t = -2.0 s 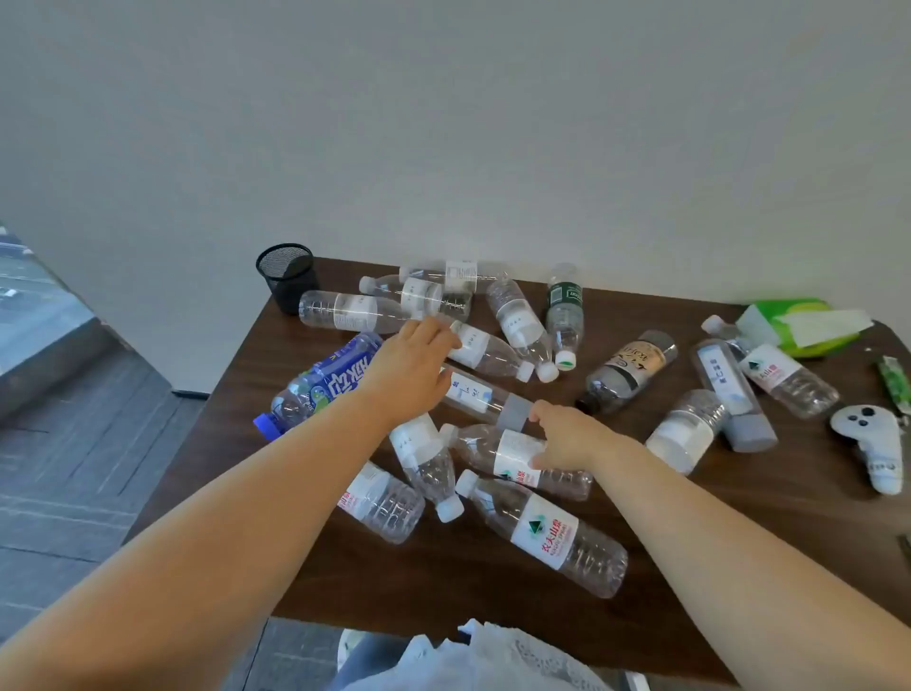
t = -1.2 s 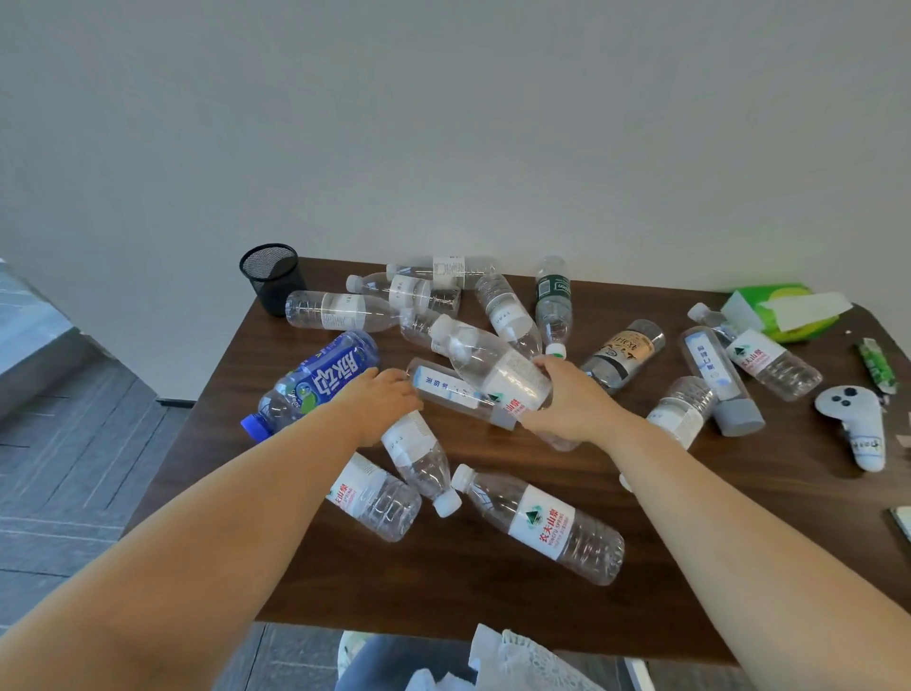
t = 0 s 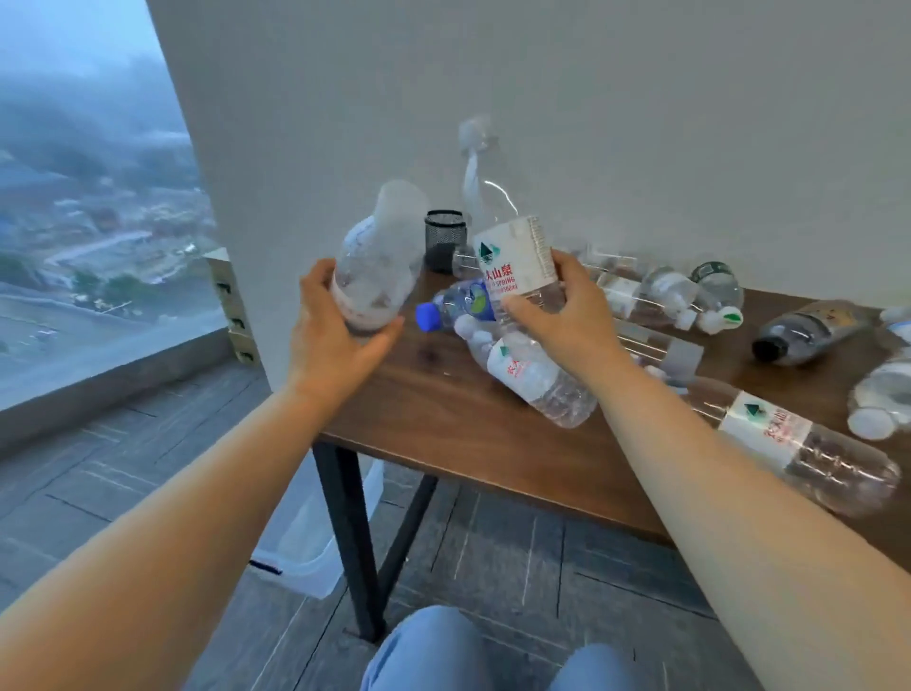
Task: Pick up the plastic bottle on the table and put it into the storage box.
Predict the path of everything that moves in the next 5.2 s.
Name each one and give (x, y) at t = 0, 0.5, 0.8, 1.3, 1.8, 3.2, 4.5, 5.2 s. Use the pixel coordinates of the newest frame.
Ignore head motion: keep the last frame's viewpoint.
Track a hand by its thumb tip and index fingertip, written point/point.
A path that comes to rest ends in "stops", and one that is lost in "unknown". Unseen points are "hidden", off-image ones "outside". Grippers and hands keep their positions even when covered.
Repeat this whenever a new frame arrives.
clear water bottle with red and white label: (512, 249) (277, 286) (285, 329) (265, 515) stops
clear water bottle with white label: (377, 264) (32, 338) (72, 326) (116, 334) (148, 388) stops
blue Mizone drink bottle: (467, 303) (467, 303) (467, 303) (467, 303) (467, 303) (490, 295) (425, 242) (142, 269)
clear water bottle with red and white label: (527, 370) (527, 370) (527, 370) (527, 370) (527, 370) (523, 370) (496, 227) (258, 318)
left hand: (398, 320)/(333, 264) (161, 356)/(110, 330) (171, 356)/(133, 348) (213, 388)/(180, 376) (213, 385)/(183, 377) (445, 313)/(453, 310) (426, 289)/(385, 244) (166, 320)/(95, 281)
right hand: (504, 297)/(531, 252) (253, 296)/(281, 287) (243, 305)/(253, 324) (268, 335)/(282, 330) (273, 328)/(274, 320) (499, 353)/(520, 320) (482, 236)/(511, 217) (238, 298)/(279, 297)

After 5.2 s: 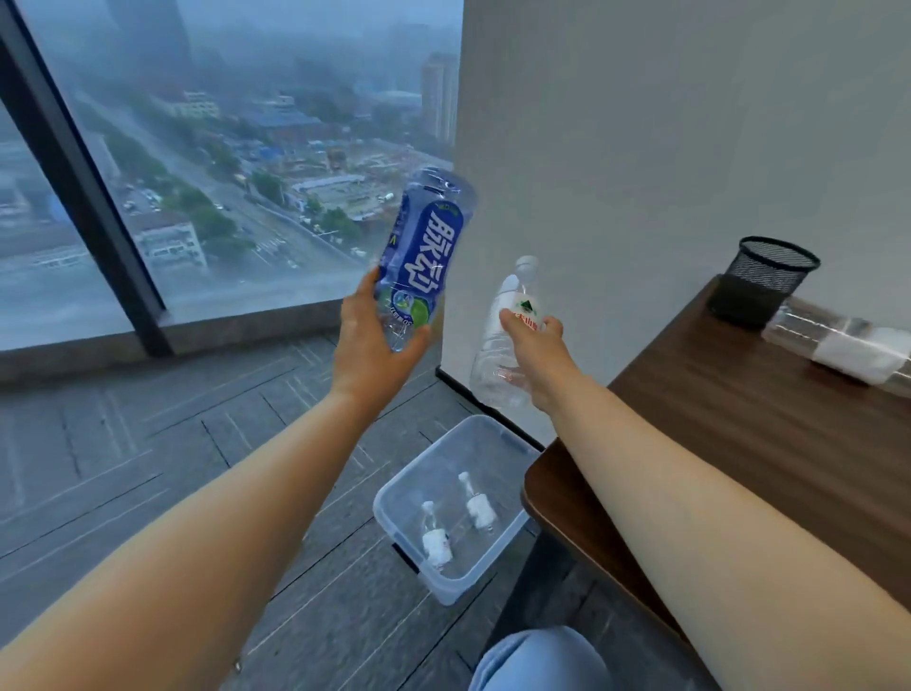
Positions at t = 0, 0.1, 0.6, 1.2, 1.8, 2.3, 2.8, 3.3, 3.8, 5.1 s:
blue Mizone drink bottle: (423, 259) (416, 271) (448, 372) (443, 505) stops
clear water bottle with red and white label: (507, 335) (500, 366) (432, 496) hidden hidden hidden hidden hidden hidden hidden
clear water bottle with red and white label: outside outside outside outside outside outside outside outside outside (477, 482)
clear bottle with wide gray cap: outside outside outside outside outside outside outside outside outside (427, 345)
left hand: (429, 324)/(375, 263) (417, 331)/(368, 275) (442, 411)/(410, 362) (431, 386)/(429, 378) (513, 334)/(523, 343) (889, 414)/(895, 426) outside outside outside (439, 366)/(406, 320)
right hand: (502, 312)/(536, 314) (494, 324)/(544, 323) (511, 343)/(524, 327) (505, 345)/(508, 329) (596, 335)/(583, 337) outside outside outside outside (520, 333)/(554, 330)

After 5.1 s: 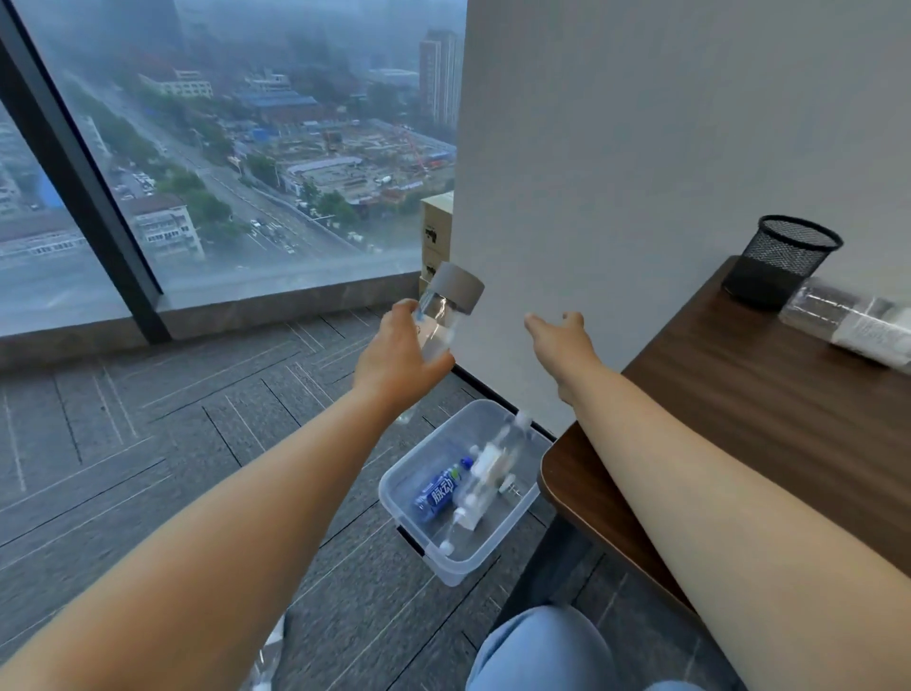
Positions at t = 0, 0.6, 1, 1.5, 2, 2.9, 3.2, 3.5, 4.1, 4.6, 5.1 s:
clear bottle with wide gray cap: (436, 328) (463, 506) hidden hidden hidden hidden hidden hidden hidden hidden hidden
clear water bottle with white label: outside outside outside outside outside outside outside outside outside (608, 315) (463, 502)
gray bottle with tan label and black cap: outside outside outside outside outside outside outside outside outside (554, 208) (438, 304)
left hand: (449, 349)/(414, 302) (459, 372)/(443, 350) (500, 324)/(505, 329) (820, 379)/(825, 388) outside outside outside outside outside (553, 277)/(514, 200) (431, 348)/(404, 294)
right hand: (532, 315)/(566, 313) (534, 328)/(537, 313) (585, 311)/(570, 308) outside outside unknown

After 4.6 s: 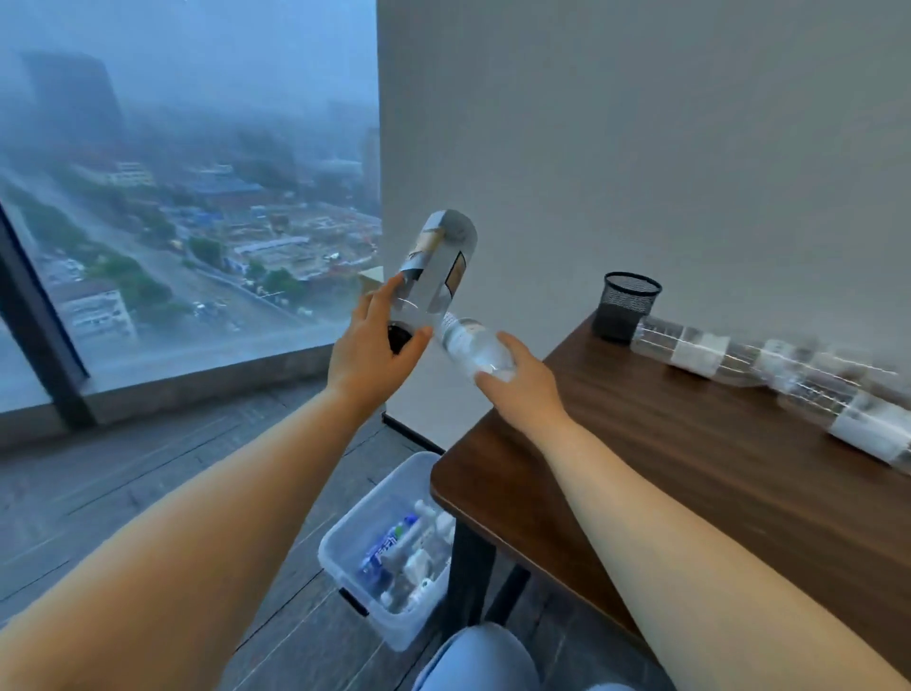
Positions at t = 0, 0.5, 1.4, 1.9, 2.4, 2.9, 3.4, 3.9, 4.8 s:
clear water bottle with white label: (475, 349) (378, 525) hidden hidden hidden hidden hidden hidden hidden
gray bottle with tan label and black cap: (433, 274) (365, 358) (424, 557) stops
clear water bottle with white label: (868, 425) (868, 425) (868, 425) (868, 425) (868, 425) (868, 425) (867, 442) outside (582, 270)
clear water bottle with white label: outside outside outside outside outside outside outside outside (648, 298)
left hand: (426, 323)/(393, 269) (344, 390)/(320, 347) (374, 432)/(368, 418) (434, 365)/(439, 370) (742, 406)/(743, 416) outside (872, 458)/outside outside/(896, 338) (611, 285)/(543, 243)
right hand: (479, 371)/(500, 330) (399, 397)/(428, 370) (418, 393)/(428, 370) (496, 367)/(487, 363) (846, 443)/(838, 440) outside outside outside (628, 343)/(668, 316)

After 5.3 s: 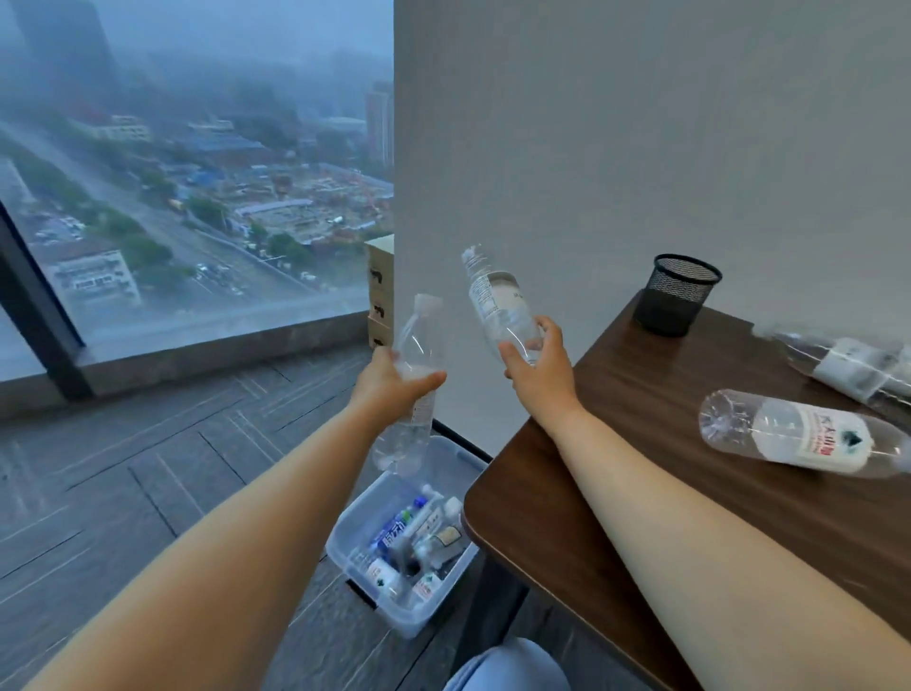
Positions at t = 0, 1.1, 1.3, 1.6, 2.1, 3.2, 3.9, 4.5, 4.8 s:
clear water bottle with white label: (411, 385) (424, 512) hidden hidden hidden hidden hidden hidden hidden
clear water bottle with white label: (501, 305) (446, 403) (433, 507) (433, 507) hidden hidden hidden hidden hidden
clear water bottle with red and white label: (809, 435) (809, 435) (809, 435) (809, 435) (809, 435) outside outside outside outside
left hand: (444, 373)/(398, 353) (381, 355)/(372, 346) (384, 353)/(380, 346) (399, 352)/(403, 352) (616, 333)/(614, 331) outside outside outside outside
right hand: (497, 340)/(529, 318) (463, 368)/(493, 335) (473, 361)/(495, 344) (491, 358)/(490, 357) (639, 264)/(618, 261) unknown

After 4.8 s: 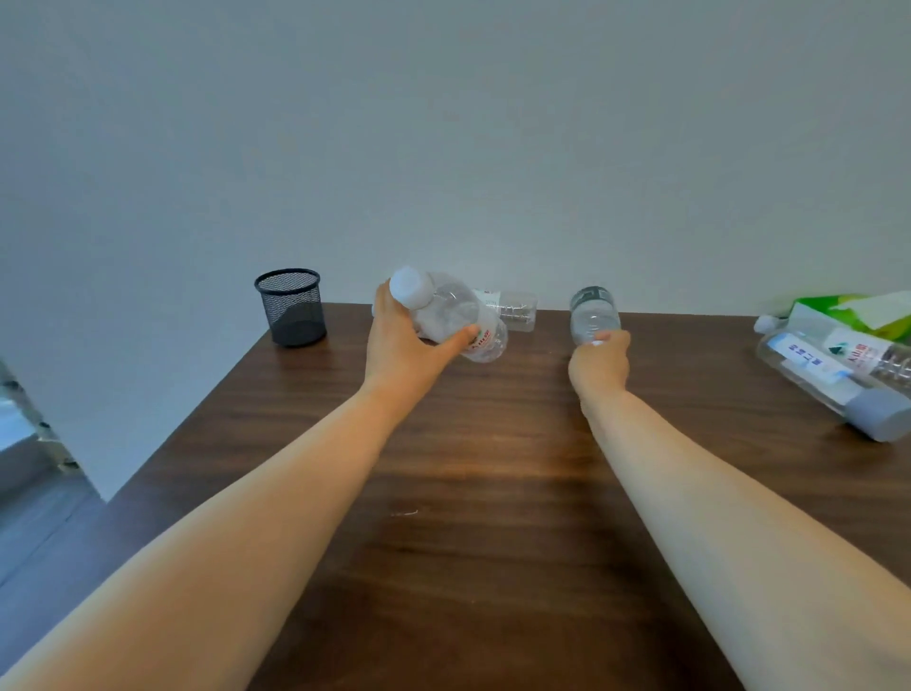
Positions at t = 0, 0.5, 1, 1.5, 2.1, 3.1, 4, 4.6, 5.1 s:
clear water bottle with red and white label: (451, 315) (105, 345) outside outside outside hidden hidden hidden hidden
clear water bottle with green label: (594, 316) (261, 305) outside outside outside hidden hidden hidden hidden
clear water bottle with white label: (430, 319) (430, 319) (430, 319) (430, 319) (430, 319) (430, 319) (430, 319) (418, 330) (425, 272)
clear water bottle with red and white label: (494, 308) (494, 308) (494, 308) (494, 308) (494, 308) (494, 308) (494, 308) (483, 307) (464, 324)
left hand: (473, 328)/(419, 281) (133, 341)/(50, 316) outside outside outside (175, 427)/(173, 439) (427, 342)/(441, 290) (427, 345)/(432, 294) (427, 303)/(402, 248)
right hand: (592, 352)/(599, 338) (326, 339)/(338, 345) (27, 454)/(40, 429) outside/(7, 503) outside/(3, 514) (271, 406)/(250, 418) (521, 344)/(513, 342) (509, 321)/(513, 302) (467, 341)/(496, 294)

